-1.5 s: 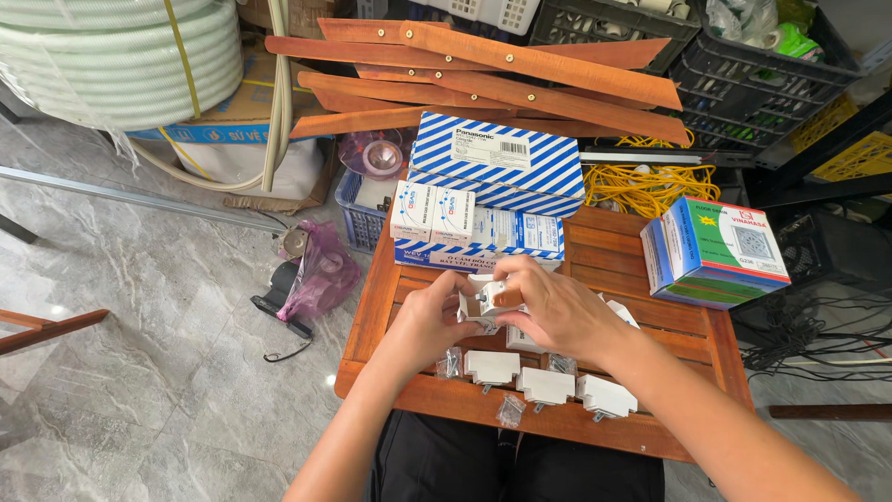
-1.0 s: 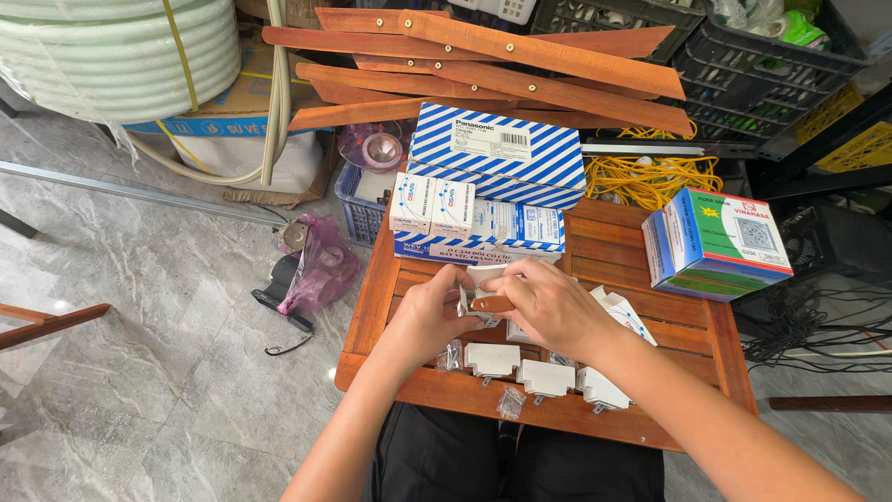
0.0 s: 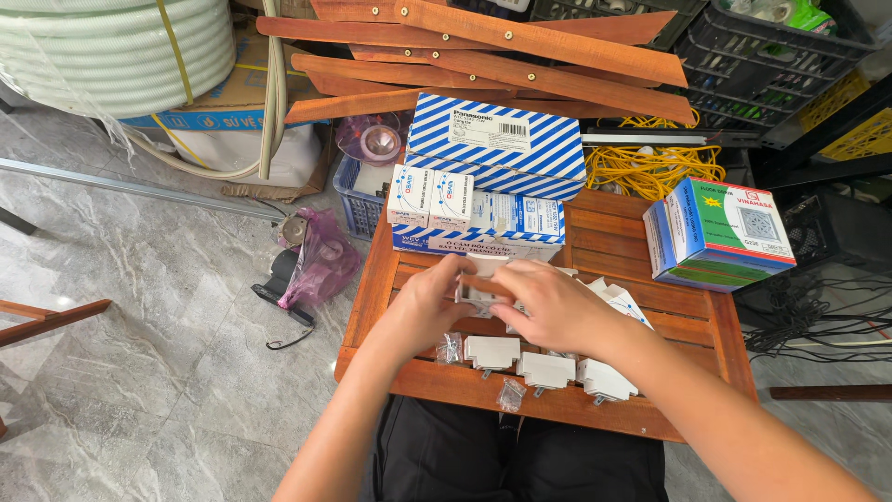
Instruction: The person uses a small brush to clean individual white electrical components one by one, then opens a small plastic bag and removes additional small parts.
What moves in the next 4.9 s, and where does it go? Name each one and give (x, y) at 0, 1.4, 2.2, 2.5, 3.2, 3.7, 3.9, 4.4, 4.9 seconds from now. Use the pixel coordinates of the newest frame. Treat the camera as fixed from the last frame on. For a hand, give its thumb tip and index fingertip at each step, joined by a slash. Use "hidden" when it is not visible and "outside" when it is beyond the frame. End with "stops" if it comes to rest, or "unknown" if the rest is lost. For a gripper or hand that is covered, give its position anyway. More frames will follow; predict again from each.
small paintbrush with orange handle: (488, 286) (592, 379) (592, 367) (610, 366) (615, 365) (619, 368) (622, 373) (605, 378) (614, 383)
small clear bag of screws: (449, 349) (469, 352) (524, 388) (539, 373) (539, 379) (538, 382) (539, 382) (521, 389) (532, 389)
left hand: (467, 313)/(468, 276) (466, 360)/(460, 351) (527, 378)/(521, 368) (526, 388)/(529, 384) (532, 400)/(526, 367) (531, 400)/(530, 360) (530, 399)/(526, 355) (518, 392)/(503, 374) (530, 385)/(530, 367)
right hand: (494, 308)/(511, 307) (542, 394)/(579, 409) (537, 384)/(582, 385) (553, 376)/(599, 384) (555, 378)/(600, 388) (553, 380)/(603, 391) (551, 379)/(601, 397) (543, 394)/(594, 405) (550, 401)/(603, 409)

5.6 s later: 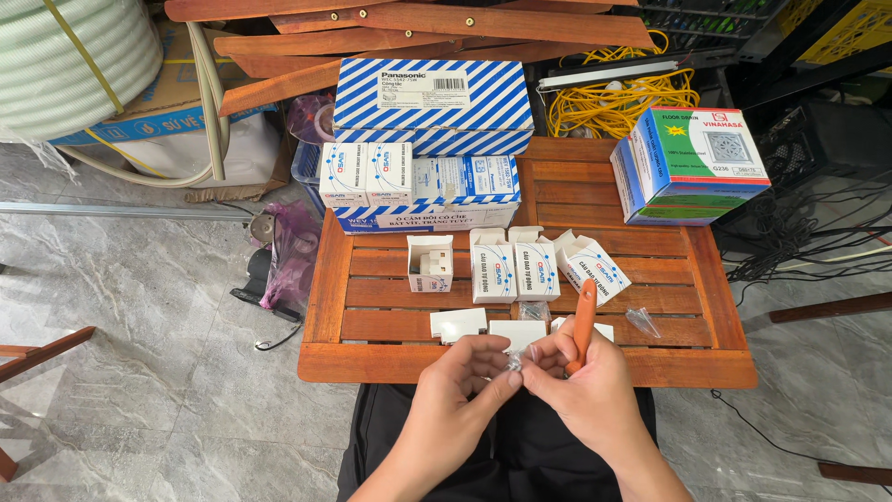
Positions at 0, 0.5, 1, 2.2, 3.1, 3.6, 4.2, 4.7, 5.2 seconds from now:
small paintbrush with orange handle: (580, 336) (572, 348) (584, 346) (587, 331) (547, 323) (548, 324) (545, 323) (540, 310) (441, 244)
small clear bag of screws: (514, 361) (490, 370) (498, 372) (491, 353) (482, 363) (484, 358) (478, 364) (473, 359) (432, 256)
left hand: (517, 378)/(511, 348) (496, 379)/(501, 375) (497, 384)/(490, 379) (498, 363)/(505, 359) (483, 358)/(477, 353) (487, 367)/(477, 361) (473, 354)/(475, 350) (459, 340)/(467, 330) (428, 292)/(402, 224)
right hand: (523, 367)/(575, 368) (508, 379)/(569, 380) (517, 370)/(573, 373) (523, 360)/(572, 360) (499, 357)/(541, 355) (497, 356)/(537, 351) (489, 349)/(540, 352) (479, 337)/(535, 341) (444, 264)/(456, 265)

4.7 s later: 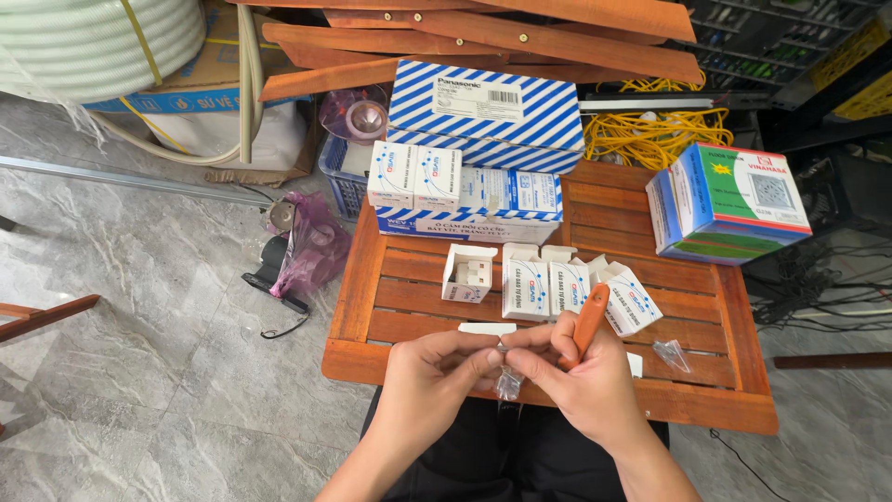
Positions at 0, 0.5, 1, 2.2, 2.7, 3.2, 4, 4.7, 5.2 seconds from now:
small paintbrush with orange handle: (581, 335) (481, 256) hidden (523, 286) (571, 313) (622, 343) (579, 341) (620, 352) (606, 352)
small white Osami box: (468, 276) (459, 277) (462, 270) (471, 278) (471, 278) (433, 287) (474, 328) (478, 333) (480, 338)
small clear bag of screws: (509, 376) (470, 267) hidden hidden hidden hidden hidden hidden hidden
left hand: (497, 355)/(504, 346) (466, 303)/(445, 232) (463, 292)/(456, 249) (457, 289)/(462, 286) (464, 297)/(456, 289) (431, 309)/(441, 269) (429, 290)/(502, 286) (443, 283)/(506, 284) (443, 287)/(505, 286)
right hand: (515, 354)/(574, 365) (481, 276)/(495, 279) (480, 277)/(473, 268) (487, 292)/(477, 273) (491, 302)/(482, 272) (616, 335)/(593, 358) (566, 338)/(554, 368) (583, 327)/(577, 315) (568, 324)/(567, 310)

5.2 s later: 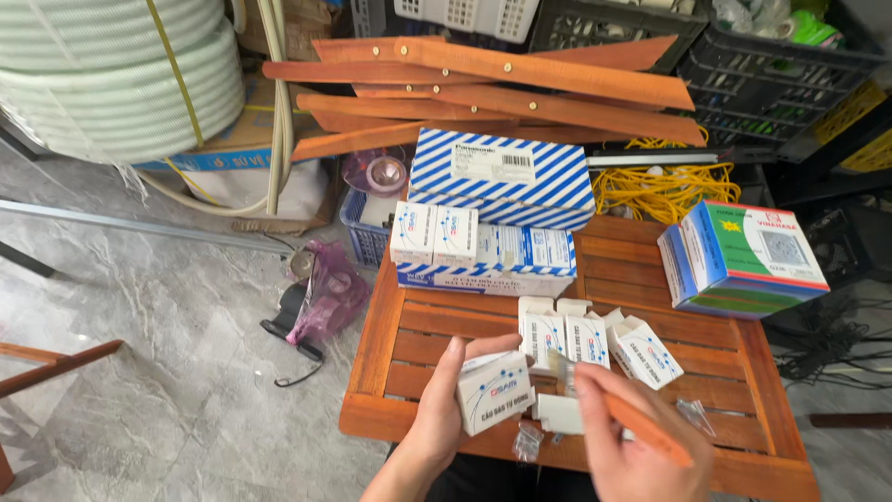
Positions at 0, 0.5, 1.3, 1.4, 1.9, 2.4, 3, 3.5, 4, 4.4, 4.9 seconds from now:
small paintbrush with orange handle: (623, 411) (544, 474) (621, 434) (567, 472) (546, 491) outside (590, 479) (688, 389) (627, 452) (585, 477) (605, 467)
small white Osami box: (495, 392) (489, 383) (469, 385) (478, 389) (483, 394) (497, 409) (493, 408) (487, 398) (483, 377) stops
left hand: (458, 340)/(519, 339) (451, 332)/(509, 332) (435, 336)/(496, 336) (438, 338)/(498, 337) (448, 335)/(513, 347) (463, 333)/(535, 373) (458, 333)/(531, 373) (493, 404)/(495, 364) (482, 355)/(489, 347) (474, 368)/(482, 355) (471, 368)/(487, 343)
right hand: (583, 381)/(582, 366) (510, 450)/(493, 429) (571, 405)/(568, 387) (511, 443)/(506, 431) outside/(495, 467) outside (543, 492)/(525, 465) (633, 376)/(617, 365) (579, 422)/(564, 407) (529, 439)/(516, 432) (552, 430)/(543, 421)

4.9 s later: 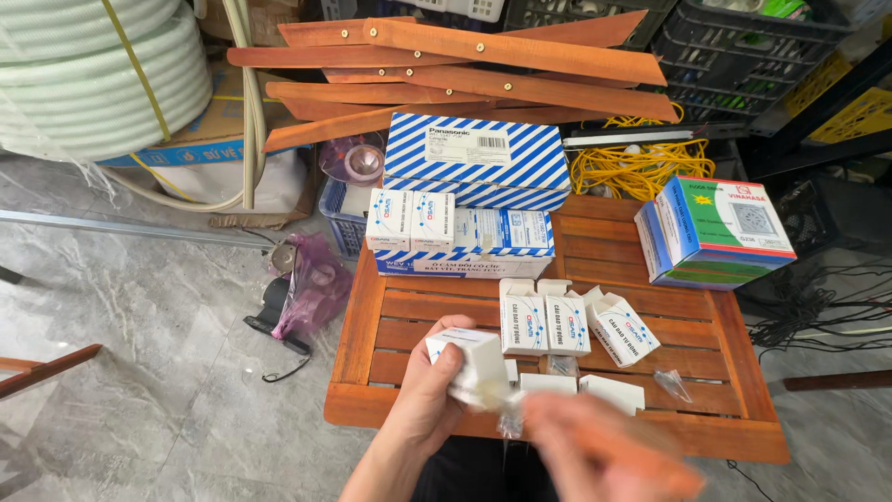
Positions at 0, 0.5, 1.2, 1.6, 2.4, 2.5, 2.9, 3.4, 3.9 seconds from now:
small paintbrush with orange handle: (585, 439) (629, 418) (626, 410) (673, 405) (623, 402) (582, 438) (625, 414) (579, 460) (569, 417)
small white Osami box: (468, 367) (464, 371) (473, 382) (478, 396) (487, 382) (490, 381) (480, 376) (478, 370) (486, 394)
left hand: (454, 352)/(470, 327) (453, 336)/(485, 316) (468, 370)/(500, 328) (471, 392)/(488, 357) (447, 343)/(510, 333) (452, 345)/(512, 331) (440, 340)/(505, 328) (433, 335)/(502, 325) (447, 342)/(523, 352)
right hand: (533, 407)/(524, 400) (578, 400)/(579, 378) (575, 398)/(559, 379) (608, 401)/(596, 381) (579, 390)/(570, 375) (545, 417)/(532, 395) (587, 394)/(572, 381) (528, 436)/(518, 423) (542, 405)/(511, 386)

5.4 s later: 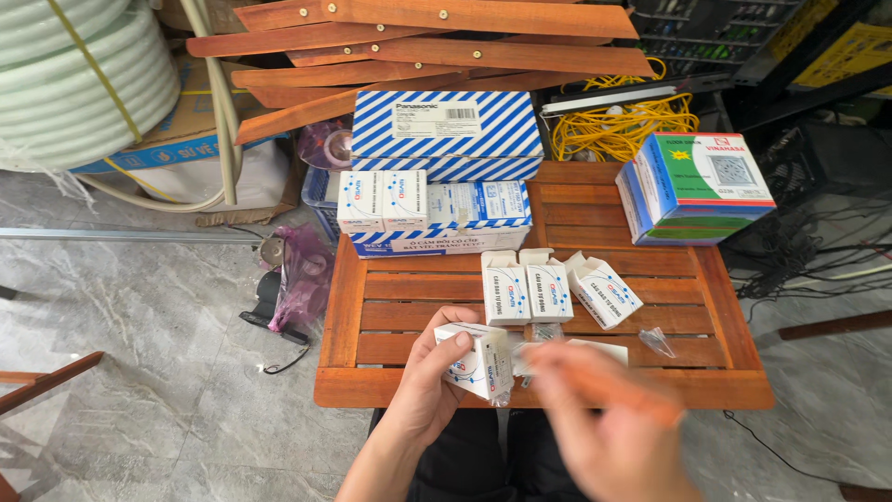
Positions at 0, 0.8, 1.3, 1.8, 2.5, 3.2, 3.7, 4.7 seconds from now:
small paintbrush with orange handle: (602, 388) (610, 397) (570, 445) (580, 408) (620, 374) (667, 393) (666, 389) (616, 388)
small white Osami box: (474, 361) (463, 356) (472, 367) (467, 374) (458, 356) (492, 361) (492, 357) (484, 352)
left hand: (468, 336)/(473, 325) (451, 336)/(458, 322) (463, 327)/(477, 330) (460, 329)/(471, 339) (425, 346)/(488, 315) (504, 379)/(509, 335) (506, 370)/(505, 335) (493, 368)/(495, 329)
right hand: (545, 368)/(531, 358) (559, 381)/(543, 373) (528, 452)/(512, 436) (537, 416)/(518, 398) (585, 370)/(568, 357) (631, 381)/(615, 377) (626, 371)/(616, 361) (572, 373)/(554, 368)

